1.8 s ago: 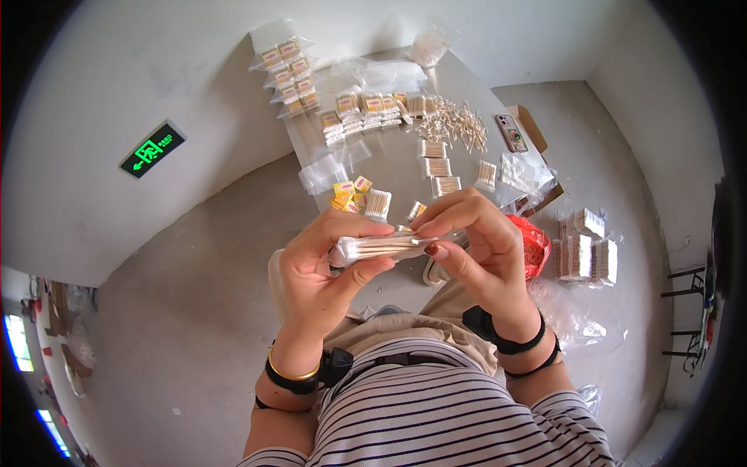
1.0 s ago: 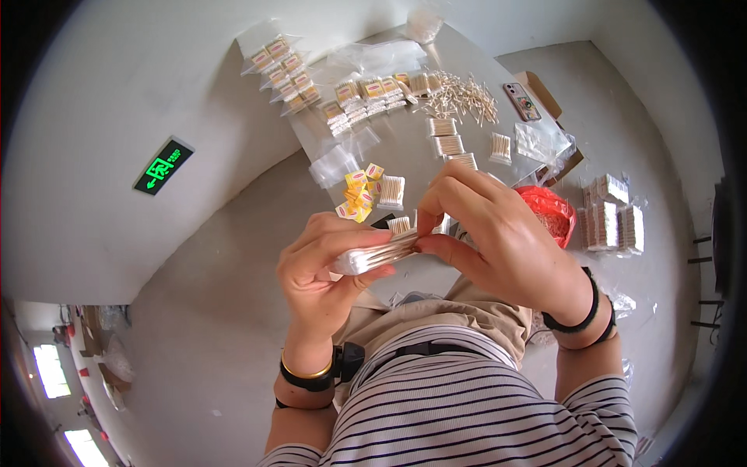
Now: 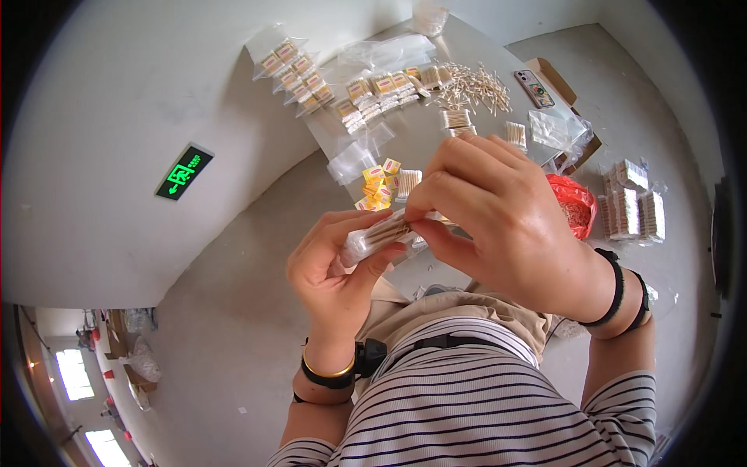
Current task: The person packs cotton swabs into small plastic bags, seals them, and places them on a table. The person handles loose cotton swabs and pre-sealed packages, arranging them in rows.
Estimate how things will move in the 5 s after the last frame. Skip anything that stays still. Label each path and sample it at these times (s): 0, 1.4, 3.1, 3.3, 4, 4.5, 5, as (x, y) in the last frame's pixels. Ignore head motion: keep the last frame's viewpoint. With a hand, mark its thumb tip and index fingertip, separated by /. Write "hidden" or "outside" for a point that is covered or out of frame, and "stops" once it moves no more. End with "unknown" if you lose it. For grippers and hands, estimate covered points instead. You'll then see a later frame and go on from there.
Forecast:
small clear bag of cotton swabs: (383, 235) (392, 253) (393, 223) (384, 219) (395, 222) (415, 214) (429, 229)
left hand: (403, 245)/(378, 213) (422, 276)/(393, 243) (379, 211)/(379, 179) (379, 212)/(376, 177) (429, 248)/(387, 175) (399, 237)/(370, 208) (410, 252)/(388, 225)
right hand: (429, 221)/(430, 209) (429, 246)/(417, 235) (424, 219)/(403, 181) (419, 238)/(405, 190) (437, 241)/(430, 203) (445, 221)/(437, 185) (457, 235)/(443, 200)

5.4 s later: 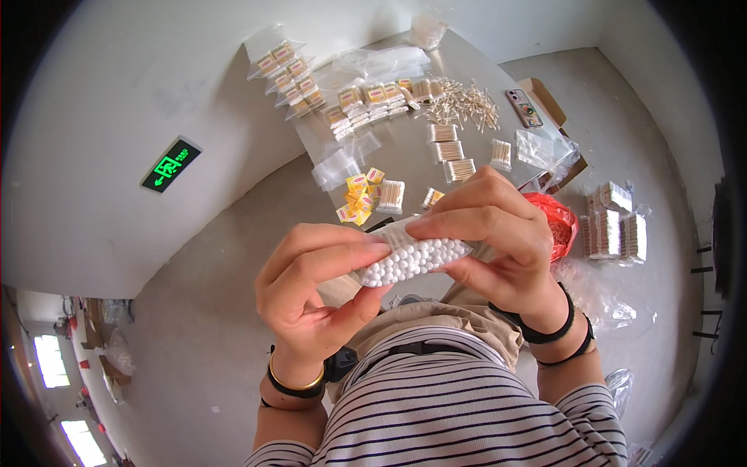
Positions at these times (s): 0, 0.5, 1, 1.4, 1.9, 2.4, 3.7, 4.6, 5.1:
small clear bag of cotton swabs: (411, 251) (404, 245) (401, 232) (401, 228) (398, 248) (401, 248) (403, 256) (396, 274) (395, 261)
left hand: (387, 276)/(371, 246) (392, 279)/(371, 239) (378, 265)/(378, 191) (377, 261)/(376, 195) (408, 274)/(387, 241) (414, 282)/(387, 250) (394, 276)/(381, 270) (411, 305)/(391, 267) (398, 309)/(380, 283)
right hand: (431, 269)/(421, 225) (437, 264)/(423, 229) (437, 257)/(414, 226) (428, 253)/(408, 219) (419, 270)/(408, 224) (429, 271)/(426, 252) (444, 284)/(420, 268) (423, 293)/(422, 264) (420, 293)/(426, 268)

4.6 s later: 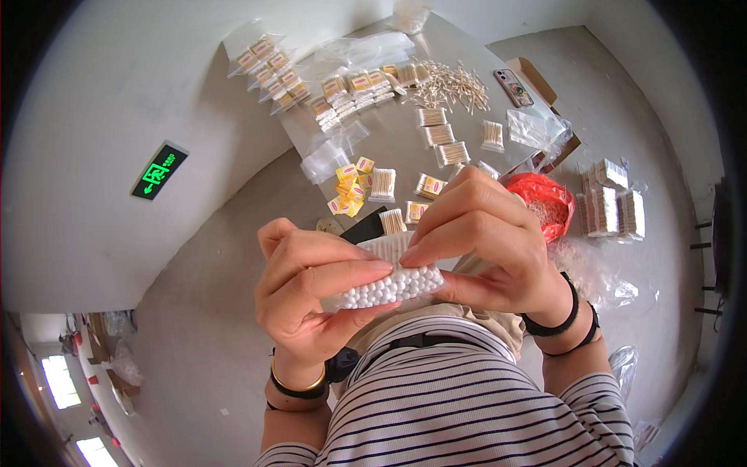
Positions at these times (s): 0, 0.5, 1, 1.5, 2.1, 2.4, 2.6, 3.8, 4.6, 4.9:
small clear bag of cotton swabs: (390, 271) (387, 258) (380, 252) (385, 263) (395, 252) (388, 253) (391, 257) (402, 204) (386, 254) (390, 284)
left hand: (407, 302)/(383, 264) (394, 308)/(373, 283) (379, 294)/(383, 315) (398, 303)/(395, 313) (376, 298)/(339, 253) (359, 305)/(334, 255) (357, 310)/(341, 264) (385, 217)/(375, 156) (353, 254)/(354, 211) (348, 275)/(349, 237)
right hand: (420, 289)/(417, 258) (417, 290)/(421, 263) (436, 291)/(436, 284) (436, 302)/(435, 293) (432, 300)/(434, 215) (435, 286)/(417, 198) (431, 289)/(413, 206) (415, 221)/(429, 199) (384, 241)/(389, 193) (377, 266)/(380, 219)

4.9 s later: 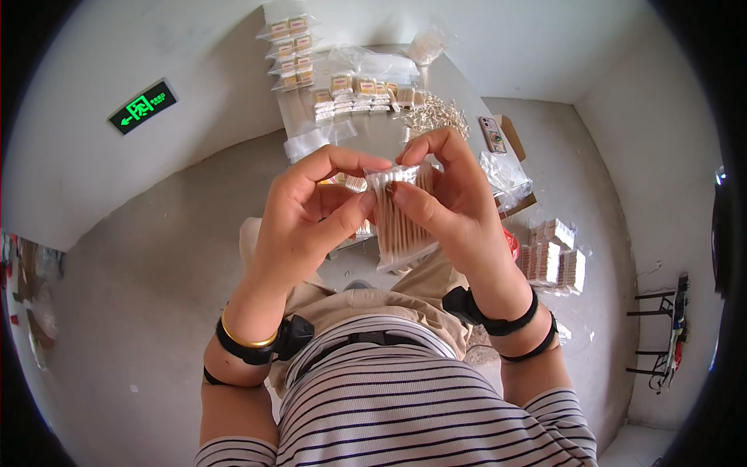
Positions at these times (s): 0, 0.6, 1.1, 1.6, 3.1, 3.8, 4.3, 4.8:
small clear bag of cotton swabs: (404, 215) (406, 250) (407, 243) (399, 228) (392, 190) (392, 181) (392, 180) (394, 187)
left hand: (370, 198)/(378, 167) (371, 233)/(370, 208) (376, 229)/(370, 210) (370, 224)/(362, 204) (358, 190)/(353, 171) (359, 174)/(350, 163) (350, 171)/(356, 150) (355, 164)/(351, 154)
right hand: (399, 193)/(408, 160) (398, 226)/(398, 199) (395, 219)/(401, 190) (387, 209)/(386, 185) (383, 180)/(379, 158) (383, 178)/(372, 152) (387, 166)/(379, 139) (387, 164)/(381, 144)

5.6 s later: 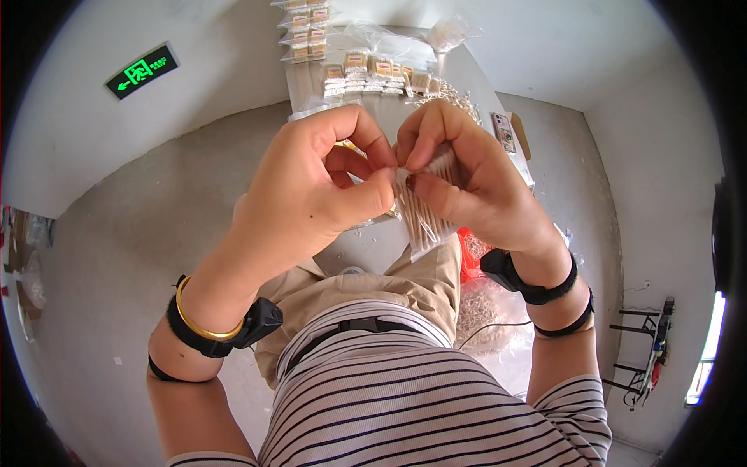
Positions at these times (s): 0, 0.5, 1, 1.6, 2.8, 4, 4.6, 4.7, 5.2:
small clear bag of cotton swabs: (427, 204) (426, 200) (418, 196) (418, 196) (412, 181) (414, 190) (410, 193) (412, 195) (405, 196)
left hand: (406, 182)/(383, 165) (386, 195)/(377, 176) (379, 204)/(371, 192) (394, 182)/(379, 175) (392, 179)/(384, 161) (386, 218)/(379, 184) (393, 195)/(378, 185) (391, 197)/(379, 187) (383, 198)/(373, 186)
right hand: (421, 188)/(418, 165) (430, 189)/(415, 163) (415, 197)/(412, 171) (421, 187)/(413, 173) (413, 186)/(414, 156) (431, 180)/(426, 145) (420, 198)/(409, 148) (423, 197)/(409, 150) (409, 194)/(402, 153)

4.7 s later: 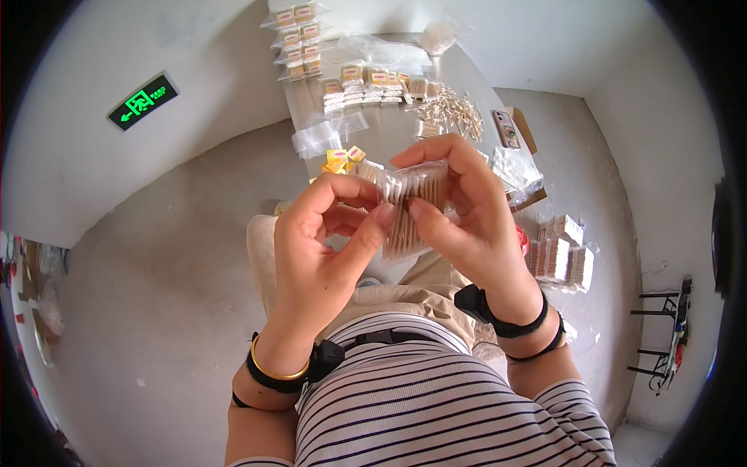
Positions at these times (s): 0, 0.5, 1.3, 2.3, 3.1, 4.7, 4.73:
small clear bag of cotton swabs: (410, 208) (402, 210) (400, 214) (397, 209) (410, 226) (425, 243) (425, 241)
left hand: (389, 212)/(377, 203) (382, 214)/(371, 203) (376, 217)/(364, 207) (366, 202)/(360, 187) (378, 209)/(371, 186) (400, 263)/(370, 212) (400, 262)/(372, 211)
right hand: (421, 209)/(402, 164) (406, 208)/(396, 168) (404, 212)/(392, 175) (404, 208)/(394, 155) (414, 212)/(399, 165) (434, 266)/(440, 189) (434, 262)/(445, 181)

